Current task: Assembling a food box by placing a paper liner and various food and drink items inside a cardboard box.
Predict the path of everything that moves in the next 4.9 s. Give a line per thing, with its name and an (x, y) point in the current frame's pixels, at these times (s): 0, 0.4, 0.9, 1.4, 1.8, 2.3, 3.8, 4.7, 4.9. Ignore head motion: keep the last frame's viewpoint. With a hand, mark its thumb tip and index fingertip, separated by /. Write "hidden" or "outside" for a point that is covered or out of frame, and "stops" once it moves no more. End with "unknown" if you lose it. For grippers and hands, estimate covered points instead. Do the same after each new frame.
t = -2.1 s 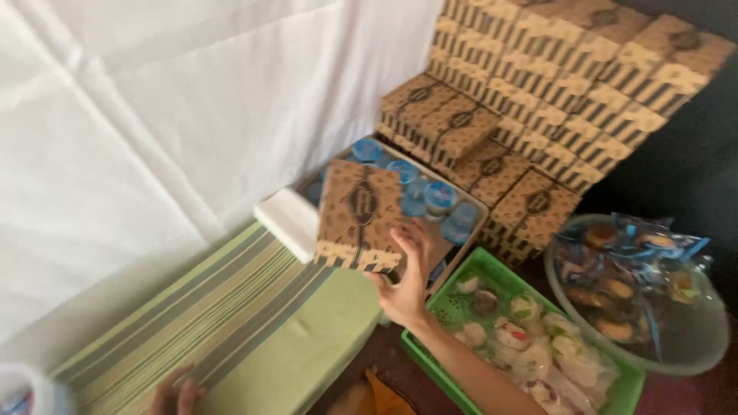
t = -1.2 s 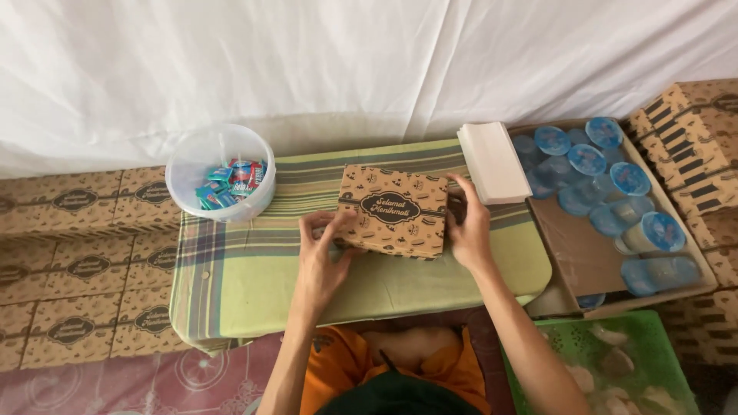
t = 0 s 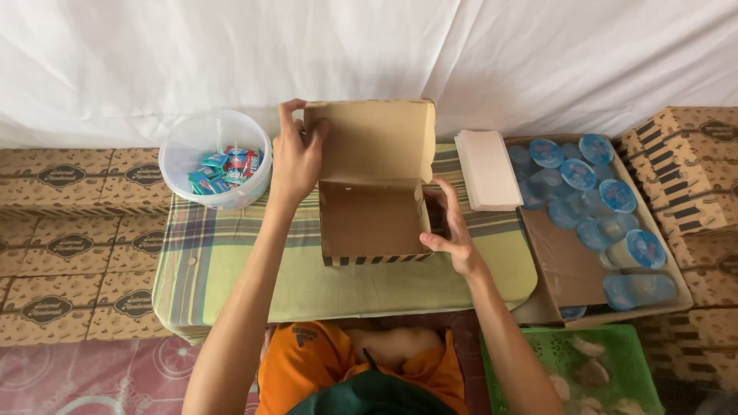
patterned cardboard food box: (372, 196) (374, 193) (371, 168) (379, 141) (372, 198) (371, 197) (380, 200) stops
left hand: (323, 126)/(307, 106) (333, 169)/(323, 172) (330, 146)/(322, 147) (342, 161)/(299, 136) (358, 232)/(353, 211) (357, 218)/(362, 208) (331, 203)/(326, 190) (331, 258)/(328, 193) (330, 260)/(328, 195)
right hand: (414, 245)/(427, 176) (416, 251)/(431, 175) (445, 239)/(474, 165) (447, 217)/(470, 173) (461, 199)/(475, 182) (444, 202)/(467, 180) (434, 220)/(436, 186) (407, 199)/(424, 200) (415, 186)/(429, 176)

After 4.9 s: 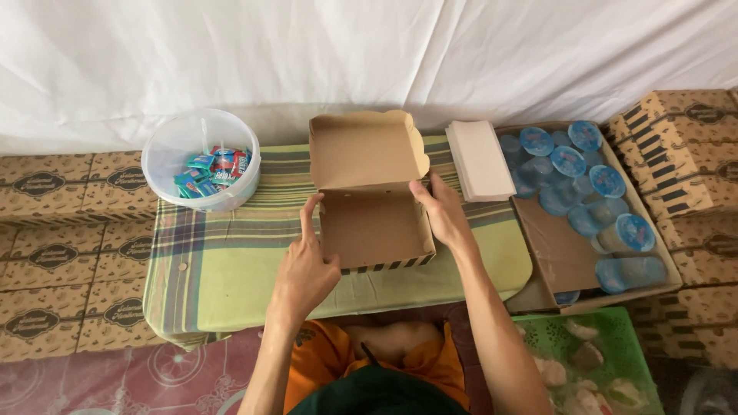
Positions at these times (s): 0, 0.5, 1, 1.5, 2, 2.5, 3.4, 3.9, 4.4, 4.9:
patterned cardboard food box: (371, 198) (374, 199) (378, 188) (376, 175) stops
white paper liner: (481, 159) (481, 159) (481, 159) (482, 158) (491, 153) (396, 200) (388, 216) (396, 201) (367, 203) (375, 186)
left hand: (324, 261)/(319, 194) (335, 222)/(308, 197) (322, 225)/(324, 187) (330, 207)/(327, 178) (325, 226)/(321, 208) (407, 258)/(402, 221) (351, 240)/(345, 235) (331, 237)/(364, 203) (337, 222)/(353, 197) (360, 215)/(335, 166)
right hand: (407, 181)/(420, 170) (480, 204)/(485, 174) (484, 199)/(487, 180) (488, 196)/(489, 187) (504, 182)/(512, 177) (426, 262)/(435, 253) (434, 248)/(440, 247) (451, 201)/(446, 187) (401, 188)/(398, 184) (391, 156)/(383, 155)

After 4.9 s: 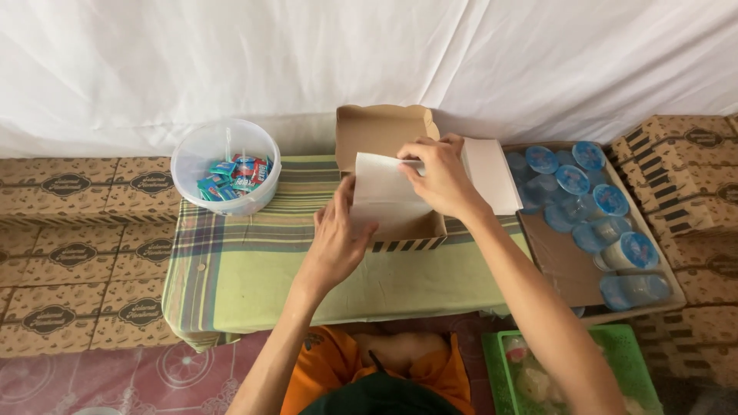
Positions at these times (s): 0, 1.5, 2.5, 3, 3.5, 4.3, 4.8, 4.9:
white paper liner: (390, 194) (383, 202) (379, 198) (386, 197) (384, 202) (384, 206) stops
left hand: (374, 222)/(353, 174) (402, 250)/(397, 232) (392, 232)/(394, 225) (344, 184)/(339, 172) stops
right hand: (404, 168)/(397, 167) (386, 178)/(388, 177) (400, 176)/(397, 179) (374, 214)/(364, 192) (372, 213)/(364, 192) (364, 218)/(360, 199) (370, 214)/(363, 198) (372, 213)/(365, 197)

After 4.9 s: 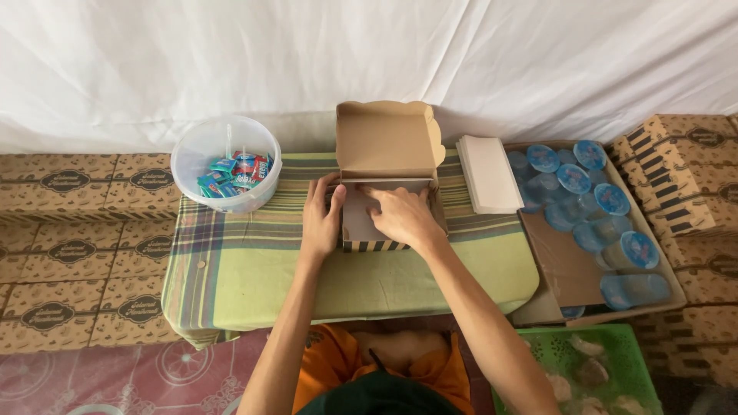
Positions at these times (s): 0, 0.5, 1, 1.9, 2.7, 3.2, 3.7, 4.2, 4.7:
right hand: (373, 212)/(365, 195) (373, 206)/(365, 193) (370, 216)/(367, 200) (375, 203)/(370, 192) (453, 185)/(455, 182) (461, 214)/(455, 199) (381, 248)/(400, 260) (361, 240)/(395, 256) (360, 232)/(385, 241)

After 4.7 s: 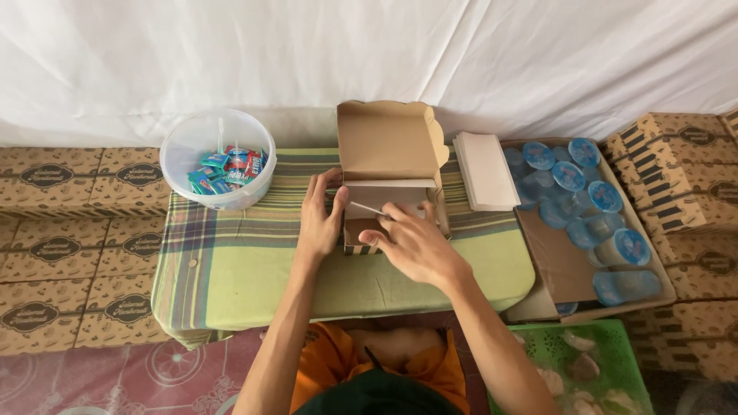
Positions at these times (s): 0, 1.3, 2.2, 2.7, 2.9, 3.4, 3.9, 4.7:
white paper liner: (386, 209) (417, 207) stops
sealed water cup with blue lid: (536, 186) (536, 186) (547, 189) (589, 205) (605, 212) (521, 233) (508, 235) (513, 219)
right hand: (358, 230)/(382, 238) (450, 175)/(441, 175) (528, 195)/(547, 194) (603, 220)/(601, 220) (585, 230)/(607, 211) (500, 230)/(509, 214) (493, 227)/(511, 202) (530, 201)/(520, 187)

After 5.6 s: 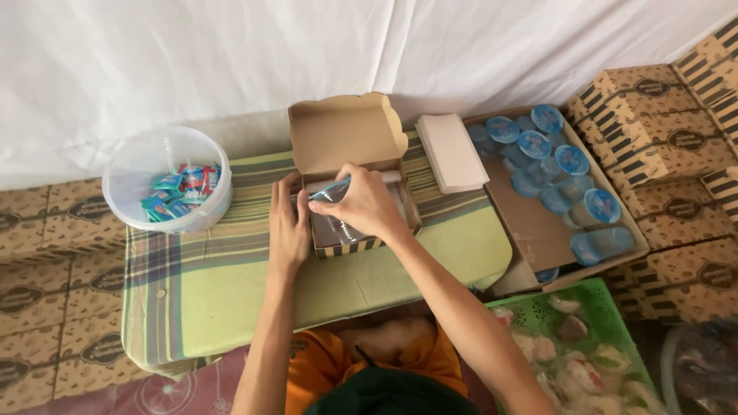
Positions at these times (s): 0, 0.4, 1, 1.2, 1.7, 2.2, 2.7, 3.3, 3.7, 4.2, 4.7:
white paper liner: (375, 207) (375, 207) (375, 207) (375, 207) (356, 213) (367, 204) stops
left hand: (304, 189)/(303, 173) (300, 192)/(302, 175) (294, 192)/(284, 170) (319, 202)/(320, 196) (305, 193)/(315, 181) (313, 194)/(314, 178) (306, 190)/(313, 178) stops
right hand: (309, 213)/(336, 191) (310, 217)/(337, 205) (320, 207)/(339, 200) (328, 195)/(344, 201) (339, 193)/(342, 181) (423, 184)/(420, 196) (528, 209)/(520, 194) (506, 215)/(510, 201) (514, 201)/(512, 187) (508, 210)/(512, 196) (496, 200)/(502, 192)

